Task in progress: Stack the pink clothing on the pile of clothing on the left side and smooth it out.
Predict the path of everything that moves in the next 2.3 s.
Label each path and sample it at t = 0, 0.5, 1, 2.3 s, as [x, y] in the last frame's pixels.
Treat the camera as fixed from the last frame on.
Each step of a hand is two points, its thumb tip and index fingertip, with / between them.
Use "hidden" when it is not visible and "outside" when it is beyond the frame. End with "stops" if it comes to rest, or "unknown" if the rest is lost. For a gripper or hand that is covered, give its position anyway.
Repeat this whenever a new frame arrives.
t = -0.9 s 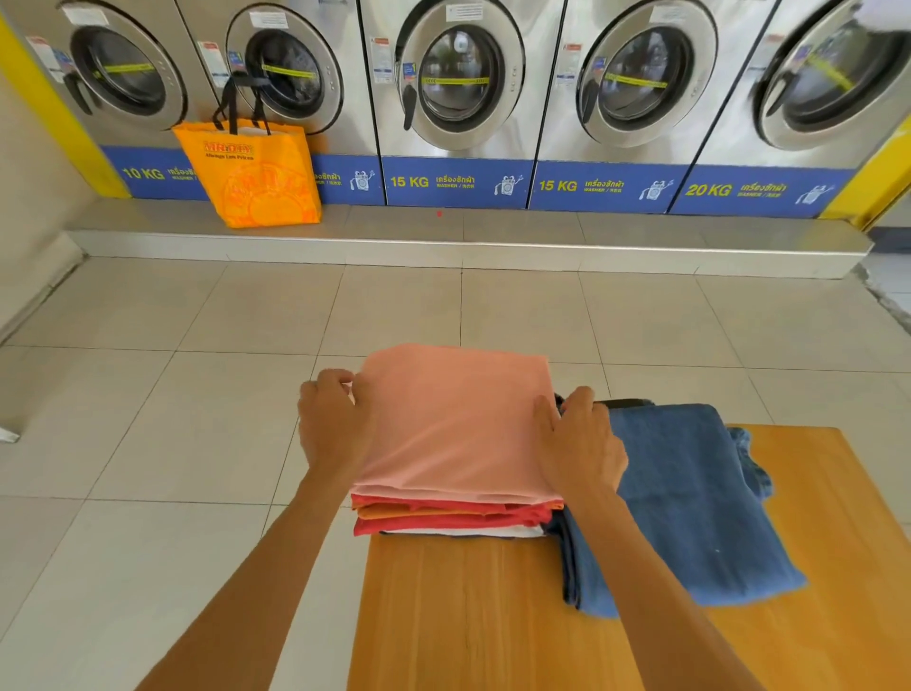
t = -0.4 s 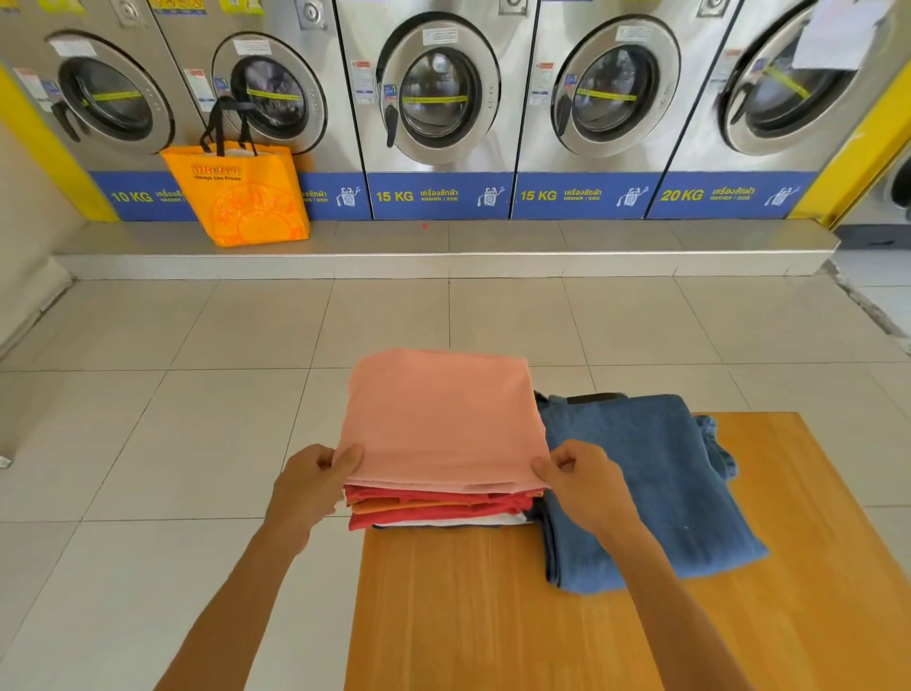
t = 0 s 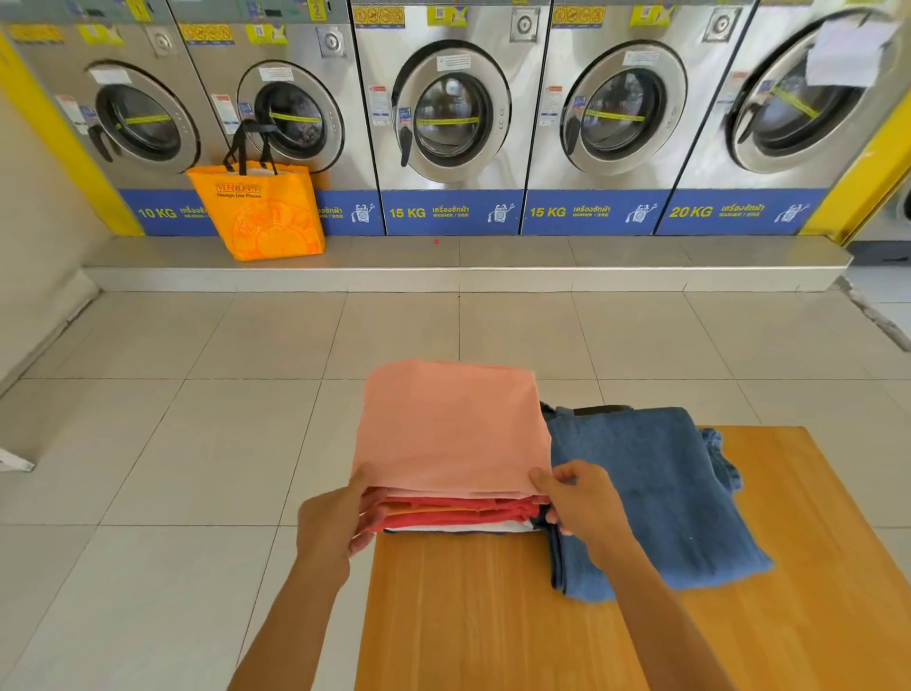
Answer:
left hand: [372, 467]/[375, 489] [363, 499]/[361, 512] [432, 412]/[421, 374] [417, 412]/[402, 378]
right hand: [534, 471]/[545, 487] [545, 481]/[553, 495] [455, 404]/[465, 369] [480, 422]/[501, 388]

